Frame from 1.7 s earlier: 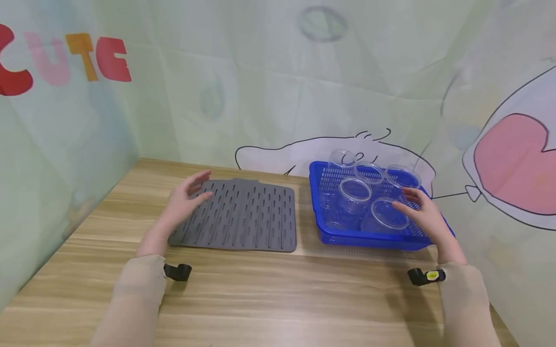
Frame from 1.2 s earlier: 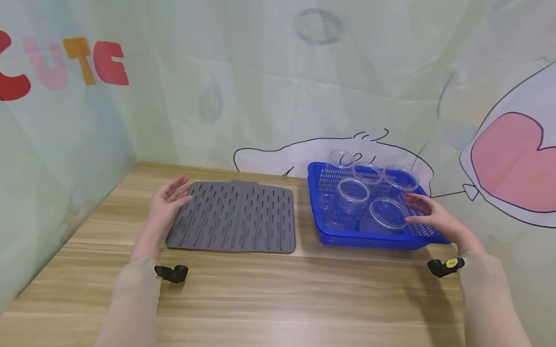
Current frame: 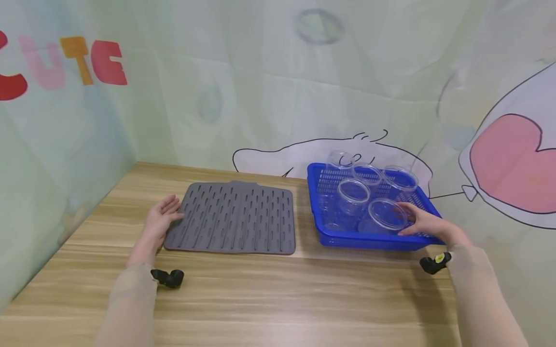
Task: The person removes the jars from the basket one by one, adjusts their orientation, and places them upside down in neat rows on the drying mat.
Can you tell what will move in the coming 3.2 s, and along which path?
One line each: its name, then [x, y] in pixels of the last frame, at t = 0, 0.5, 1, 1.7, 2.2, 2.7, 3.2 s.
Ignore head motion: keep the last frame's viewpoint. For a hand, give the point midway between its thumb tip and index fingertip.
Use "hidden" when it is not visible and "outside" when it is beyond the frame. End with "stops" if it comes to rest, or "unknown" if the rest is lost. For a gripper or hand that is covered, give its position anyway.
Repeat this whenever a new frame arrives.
short wide clear plastic jar: [381, 219] [377, 218] [376, 217] [390, 211] [405, 195] [409, 162] [373, 141]
left hand: [170, 204] [169, 207] [168, 209] [168, 209] [168, 209] [167, 205] [167, 191]
right hand: [383, 218] [373, 216] [372, 216] [385, 206] [402, 185] [405, 151] [364, 133]

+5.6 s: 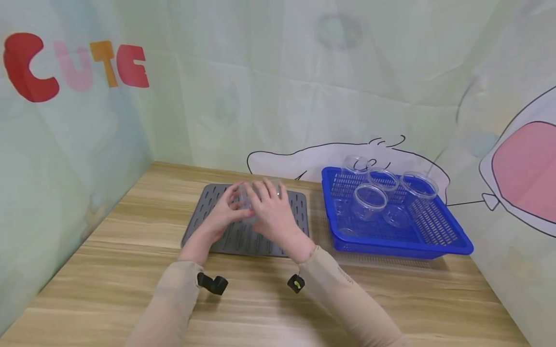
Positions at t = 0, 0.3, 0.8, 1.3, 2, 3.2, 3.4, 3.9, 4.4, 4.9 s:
short wide clear plastic jar: [260, 198] [256, 198] [255, 194] [258, 190] [262, 192] [264, 191] [265, 187] [259, 178] [247, 177] [235, 181]
left hand: [239, 194] [237, 194] [232, 190] [235, 188] [240, 191] [226, 184] [211, 180] [179, 190] [181, 202] [183, 208]
right hand: [240, 206] [239, 206] [269, 188] [281, 192] [271, 193] [273, 187] [274, 182] [265, 171] [248, 171] [233, 174]

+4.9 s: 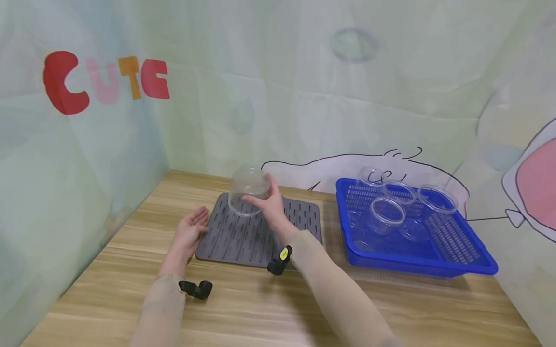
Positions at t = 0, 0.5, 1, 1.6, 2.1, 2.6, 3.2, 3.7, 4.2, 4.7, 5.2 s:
short wide clear plastic jar: [249, 191] [241, 195] [238, 199] stops
right hand: [247, 184] [236, 187] [235, 191] [235, 190] [244, 184] [261, 172] [338, 170] [391, 185] [389, 213] [380, 220] [368, 218]

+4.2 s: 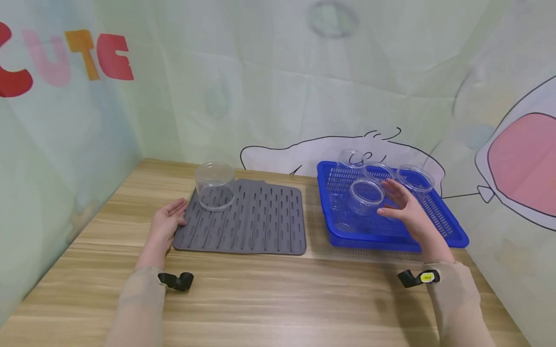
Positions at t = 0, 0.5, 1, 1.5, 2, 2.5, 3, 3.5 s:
tall narrow clear plastic jar: [360, 207] [360, 207] [360, 207] [359, 207] [360, 205] [365, 197] [374, 183] [362, 172]
left hand: [176, 209] [176, 209] [176, 209] [176, 209] [176, 209] [173, 199] [176, 178] [203, 171]
right hand: [369, 194] [360, 201] [349, 200] [345, 202] [347, 199] [353, 190] [360, 174] [345, 154]

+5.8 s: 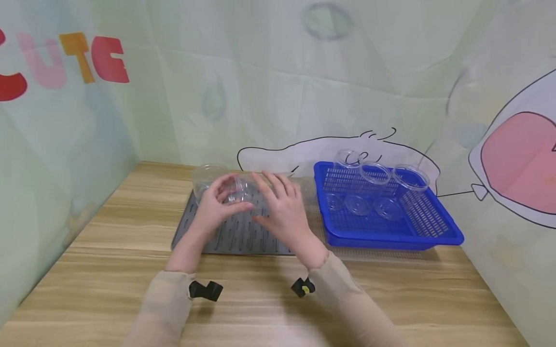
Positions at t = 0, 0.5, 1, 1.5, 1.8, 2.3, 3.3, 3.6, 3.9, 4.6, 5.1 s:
tall narrow clear plastic jar: [269, 187] [267, 177] [270, 175] [277, 181] [278, 183] [276, 181] [277, 164] [271, 161] [266, 162] [255, 173] [250, 177]
left hand: [234, 187] [226, 183] [228, 185] [234, 188] [235, 188] [233, 187] [174, 179] [166, 185] [164, 196] [165, 206] [169, 210]
right hand: [244, 197] [289, 172] [303, 176] [296, 179] [299, 177] [296, 171] [293, 146] [281, 145] [268, 142] [249, 156] [243, 159]

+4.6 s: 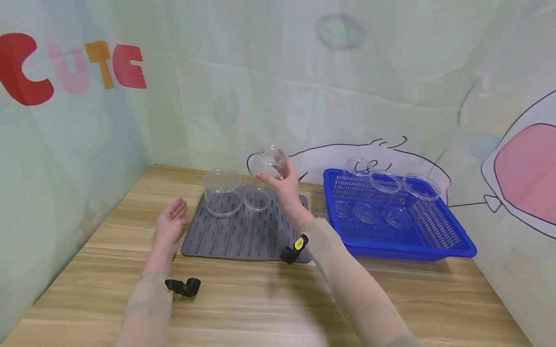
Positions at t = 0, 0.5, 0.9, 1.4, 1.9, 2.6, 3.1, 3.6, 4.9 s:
right hand: [260, 161] [254, 164] [251, 167] [248, 166] [249, 167] [254, 165] [272, 154] [331, 136] [424, 190]

